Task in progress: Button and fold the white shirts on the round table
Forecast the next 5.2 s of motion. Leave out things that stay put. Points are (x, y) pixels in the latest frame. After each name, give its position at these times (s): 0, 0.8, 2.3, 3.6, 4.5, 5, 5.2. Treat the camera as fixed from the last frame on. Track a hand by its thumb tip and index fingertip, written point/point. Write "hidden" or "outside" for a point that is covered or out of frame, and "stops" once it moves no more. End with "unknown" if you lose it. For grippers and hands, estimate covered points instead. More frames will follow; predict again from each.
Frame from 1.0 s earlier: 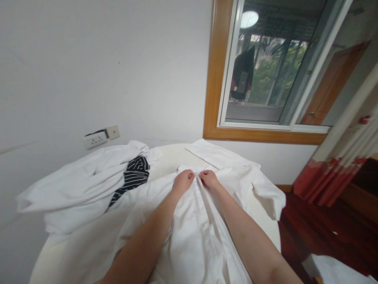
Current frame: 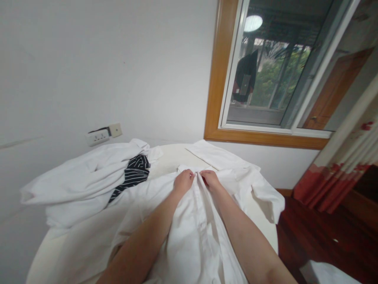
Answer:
white button-up shirt: (198, 230) (196, 231) (193, 236) stops
left hand: (193, 174)/(192, 175) (192, 172)/(192, 175) (190, 179)/(189, 184) (190, 177)/(193, 174) stops
right hand: (200, 174)/(199, 176) (195, 175)/(196, 177) (197, 181)/(195, 181) (197, 181)/(195, 178) (200, 178)/(199, 180) stops

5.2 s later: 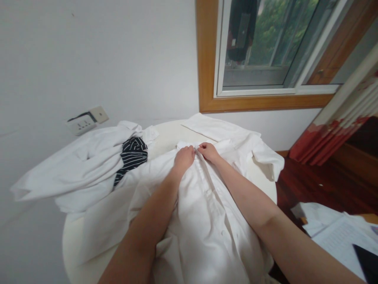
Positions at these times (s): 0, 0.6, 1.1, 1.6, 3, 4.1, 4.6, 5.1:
left hand: (194, 150)/(193, 152) (194, 148)/(194, 151) (193, 151)/(194, 151) (191, 151)/(194, 151) (190, 149)/(192, 150) (190, 151)/(191, 146) (193, 151)/(192, 145) (188, 148)/(188, 144)

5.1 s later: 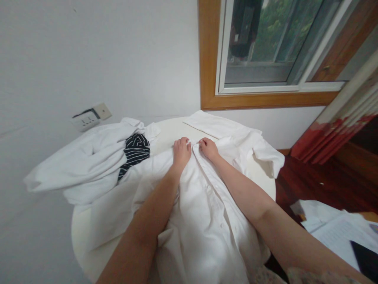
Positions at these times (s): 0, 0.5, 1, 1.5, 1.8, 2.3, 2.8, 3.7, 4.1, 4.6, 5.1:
white button-up shirt: (199, 199) (200, 199) (200, 191) (202, 191) (203, 192) (203, 190) (203, 192) stops
left hand: (189, 145)/(189, 141) (180, 146)/(175, 147) (175, 134)/(172, 131) (182, 139)/(181, 136) (193, 160)/(189, 152) (191, 161)/(190, 156) (194, 156)/(195, 156) (197, 157)/(196, 158) (196, 153)/(196, 157) stops
right hand: (202, 141)/(199, 143) (211, 143)/(214, 141) (210, 130)/(211, 127) (207, 133)/(206, 130) (206, 155)/(204, 155) (203, 156)/(203, 155) (205, 157)/(204, 159) (204, 159)/(202, 159) (204, 159)/(202, 157) (201, 157)/(198, 157) (199, 156)/(198, 156)

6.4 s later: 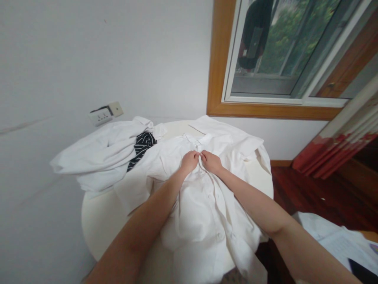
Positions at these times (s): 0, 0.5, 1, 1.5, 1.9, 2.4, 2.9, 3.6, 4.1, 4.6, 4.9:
white button-up shirt: (203, 192) (203, 193) (203, 191) (202, 187) (201, 179) stops
left hand: (197, 154)/(199, 157) (200, 155)/(200, 159) (195, 154)/(195, 155) (198, 169)/(196, 160) (196, 162)/(194, 157) (197, 160)/(196, 161) (200, 167)/(199, 166) (197, 167)/(197, 167) (197, 164)/(198, 167) stops
right hand: (201, 155)/(201, 158) (204, 152)/(203, 158) (205, 155)/(202, 159) (208, 166)/(203, 162) (204, 160)/(200, 155) (206, 156)/(204, 156) (202, 168)/(205, 168) (200, 169)/(200, 167) (201, 166)/(200, 163) (203, 168)/(201, 166) (202, 168)/(200, 167)

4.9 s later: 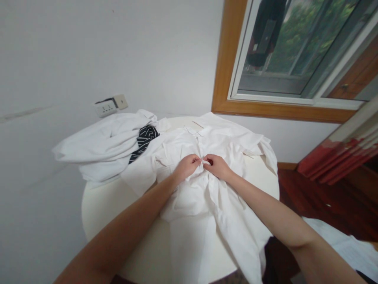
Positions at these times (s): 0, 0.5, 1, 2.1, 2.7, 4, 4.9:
white button-up shirt: (204, 178) (204, 177) (203, 177) (203, 176) (203, 176) (202, 168) (202, 165)
left hand: (201, 160)/(201, 164) (199, 159)/(200, 164) (198, 161)/(200, 165) (198, 157)/(199, 161) (199, 157)/(201, 162) (195, 160)/(198, 154) (204, 175)/(202, 173)
right hand: (205, 165)/(203, 164) (205, 162)/(202, 161) (204, 164)/(201, 163) (203, 160)/(203, 162) (203, 158)/(203, 163) (210, 158)/(208, 152) (207, 157)/(204, 158)

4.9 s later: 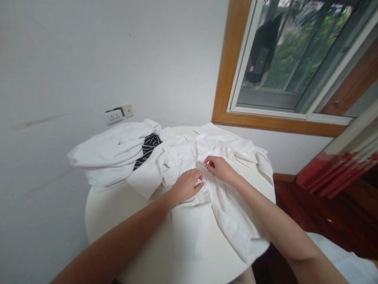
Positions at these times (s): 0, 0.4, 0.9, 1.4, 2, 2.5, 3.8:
right hand: (207, 166)/(204, 167) (209, 180)/(209, 184) (207, 180)/(209, 181) (212, 178)/(213, 180) (208, 181)/(206, 182) stops

